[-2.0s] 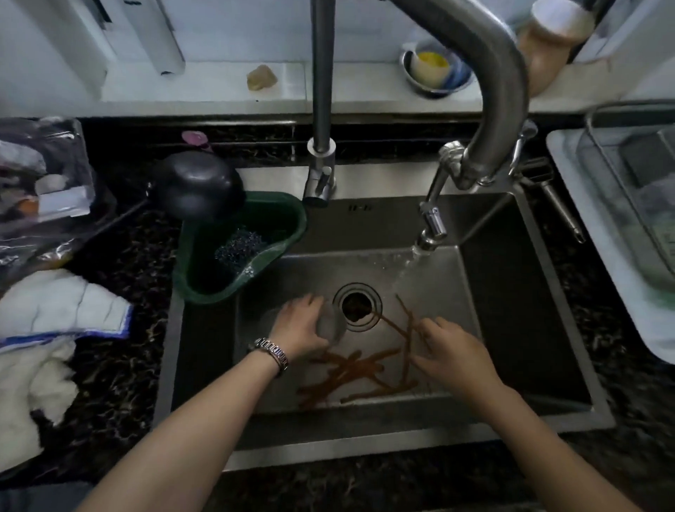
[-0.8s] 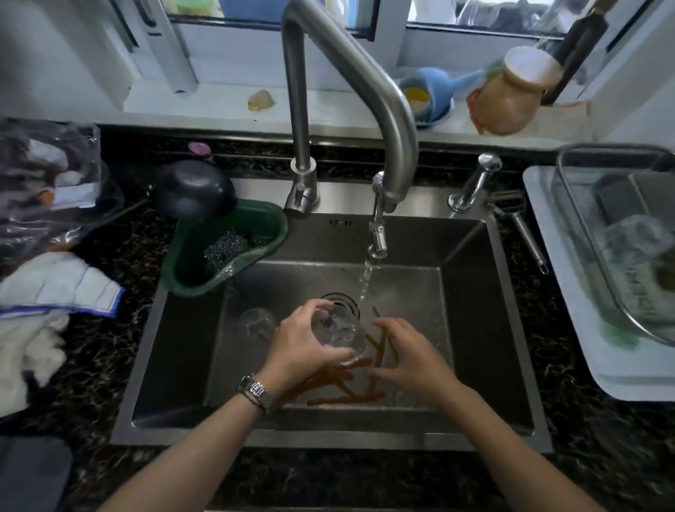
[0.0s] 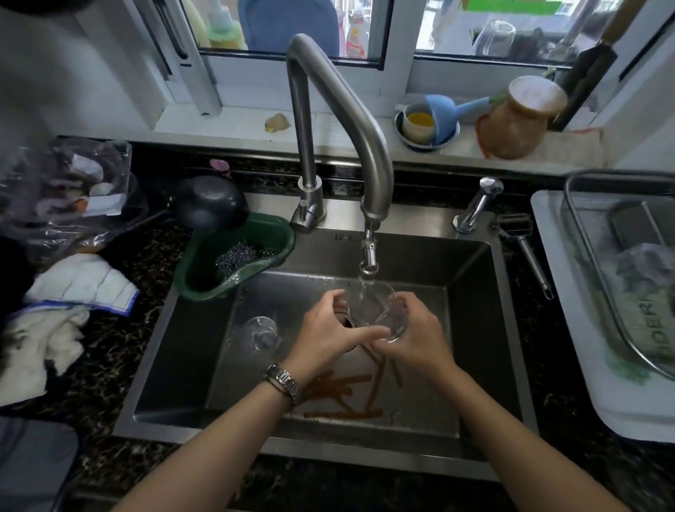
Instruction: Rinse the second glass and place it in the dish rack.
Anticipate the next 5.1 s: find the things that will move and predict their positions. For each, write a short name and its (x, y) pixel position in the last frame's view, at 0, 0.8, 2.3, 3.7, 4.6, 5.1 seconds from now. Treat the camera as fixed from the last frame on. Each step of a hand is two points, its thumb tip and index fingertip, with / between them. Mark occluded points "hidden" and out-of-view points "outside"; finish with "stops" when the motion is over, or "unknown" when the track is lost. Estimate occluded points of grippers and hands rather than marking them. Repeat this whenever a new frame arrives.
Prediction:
clear drinking glass: (376, 311) (373, 311) (371, 312) (371, 313) (398, 329) (404, 339)
left hand: (387, 331)/(346, 289) (373, 322)/(353, 282) (369, 330)/(359, 282) (365, 332)/(358, 283) (331, 357)/(330, 317) (321, 356)/(323, 320)
right hand: (371, 338)/(386, 300) (370, 340)/(381, 288) (371, 341)/(373, 294) (373, 344)/(376, 297) (400, 357)/(402, 309) (400, 362)/(401, 309)

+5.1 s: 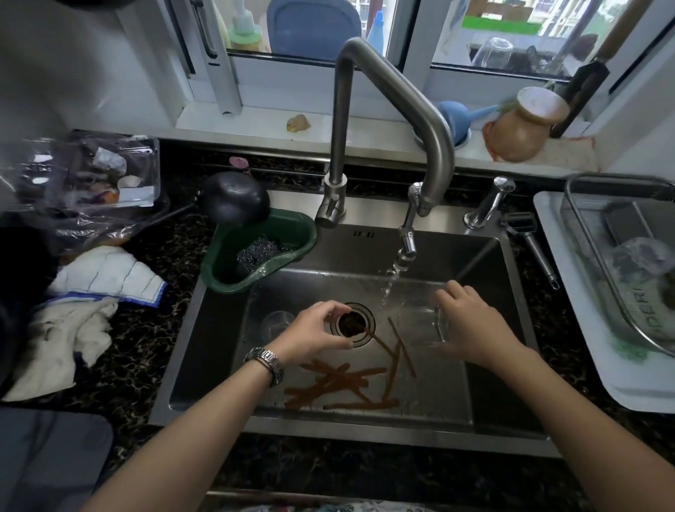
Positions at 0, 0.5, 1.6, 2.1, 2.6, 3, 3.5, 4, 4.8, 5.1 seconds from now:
clear drinking glass: (430, 325) (402, 295) (394, 288) (395, 288) (391, 286) (394, 285) (395, 285) (393, 292) (449, 322) (460, 326)
left hand: (353, 343)/(351, 309) (387, 318)/(375, 274) (375, 319)/(374, 274) (379, 306)/(374, 273) (376, 318)/(373, 274) (380, 308)/(373, 265) (380, 316)/(374, 271) (382, 323)/(374, 275) (367, 333)/(364, 300) (383, 337)/(386, 308)
right hand: (427, 347)/(427, 297) (400, 326)/(409, 282) (395, 317)/(401, 279) (392, 316)/(401, 276) (394, 311)/(399, 275) (394, 315)/(402, 279) (394, 313)/(404, 266) (397, 310)/(402, 277) (430, 340)/(454, 304) (440, 343)/(467, 304)

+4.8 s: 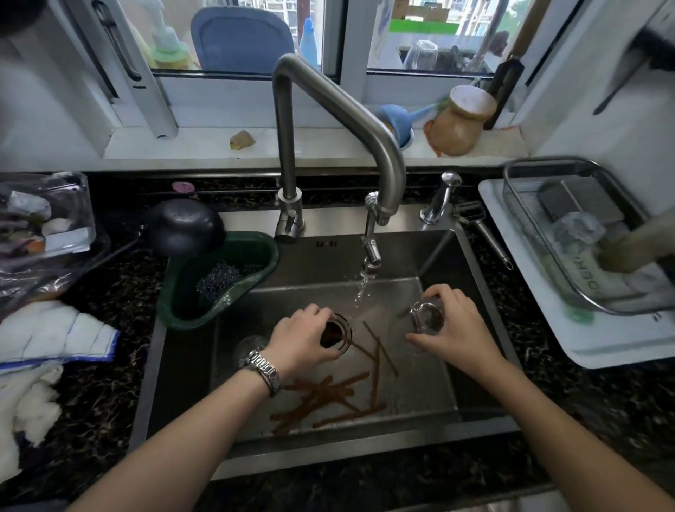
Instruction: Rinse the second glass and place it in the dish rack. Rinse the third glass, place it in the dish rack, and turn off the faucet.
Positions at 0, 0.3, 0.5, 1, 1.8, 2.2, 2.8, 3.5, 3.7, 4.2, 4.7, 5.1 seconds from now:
clear drinking glass: (422, 320) (433, 320) (444, 327) (484, 324) (663, 252) (614, 262) (596, 260) (615, 251) (602, 256) stops
left hand: (345, 344)/(337, 311) (361, 345)/(360, 315) (378, 350)/(374, 319) (427, 352)/(426, 323) (543, 283)/(534, 264) (549, 274)/(540, 260) (538, 270)/(532, 255) (531, 272)/(523, 257) (523, 270)/(512, 254) (430, 324)/(418, 304) (289, 373)/(279, 356) (250, 375)/(236, 348)
right hand: (406, 339)/(422, 299) (416, 340)/(435, 298) (429, 346)/(445, 303) (469, 343)/(480, 297) (633, 266)/(657, 229) (596, 274)/(622, 239) (581, 272)/(601, 243) (599, 254)/(616, 227) (596, 243)/(605, 221) (481, 294)/(479, 277) (351, 354)/(351, 329) (306, 362)/(312, 342)

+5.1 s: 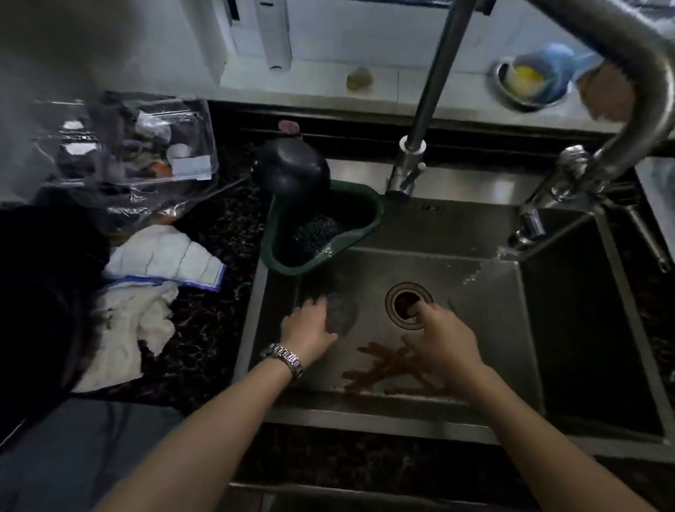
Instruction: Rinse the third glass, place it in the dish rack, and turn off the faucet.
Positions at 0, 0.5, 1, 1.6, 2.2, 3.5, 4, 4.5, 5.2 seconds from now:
clear drinking glass: (336, 312) (341, 311) (342, 311) (427, 333) (527, 335) (491, 279) stops
left hand: (338, 332)/(325, 302) (350, 330)/(335, 293) (355, 333)/(337, 294) (448, 347)/(413, 299) (550, 347)/(502, 303) (506, 296)/(471, 249) (505, 306)/(473, 241) (509, 289)/(471, 254) (506, 307)/(484, 244)
right hand: (402, 332)/(409, 313) (401, 335)/(403, 315) (404, 337)/(408, 319) (429, 379)/(433, 315) (533, 375)/(523, 318) (491, 311)/(495, 253) (492, 306)/(496, 260) (482, 299)/(504, 258) (492, 307)/(499, 260)

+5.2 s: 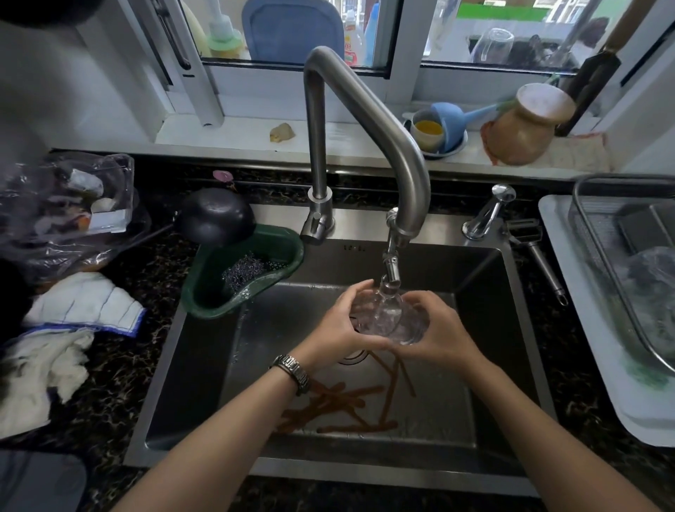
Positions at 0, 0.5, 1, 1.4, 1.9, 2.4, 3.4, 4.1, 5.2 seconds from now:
clear drinking glass: (390, 317) (388, 317) (389, 318) (390, 325) (414, 340) (424, 349) (377, 316) (383, 313) (376, 322)
left hand: (393, 346)/(379, 285) (400, 332)/(372, 292) (391, 344)/(378, 289) (383, 353)/(376, 295) (353, 378)/(348, 328) (355, 375)/(346, 332) (375, 328)/(366, 294) (372, 344)/(367, 291) (369, 349)/(360, 300)
right hand: (383, 345)/(395, 299) (376, 342)/(399, 300) (391, 350)/(385, 299) (390, 360)/(394, 310) (413, 367)/(416, 315) (427, 358)/(418, 311) (375, 342)/(383, 297) (385, 338)/(385, 297) (383, 337)/(387, 300)

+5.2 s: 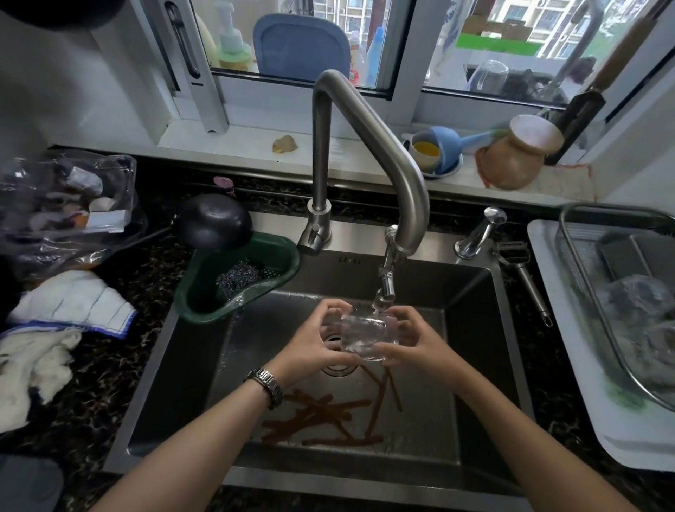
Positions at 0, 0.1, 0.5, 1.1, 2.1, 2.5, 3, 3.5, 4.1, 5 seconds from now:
clear drinking glass: (368, 335) (367, 335) (374, 329) (367, 332) (418, 347) (438, 354) (416, 362) (355, 371) (354, 365) (386, 379)
left hand: (361, 361)/(353, 312) (360, 362)/(353, 311) (366, 345)/(356, 307) (364, 360)/(353, 313) (341, 372)/(340, 336) (347, 368)/(343, 339) (322, 348)/(321, 317) (298, 263)/(296, 247) (315, 233)/(312, 227) (317, 326)/(321, 311)
right hand: (374, 349)/(380, 313) (374, 350)/(382, 315) (376, 359)/(384, 313) (377, 345)/(381, 310) (403, 367)/(412, 323) (425, 374)/(435, 318) (403, 380)/(417, 330) (331, 386)/(361, 348) (328, 378)/(363, 339) (362, 386)/(404, 350)

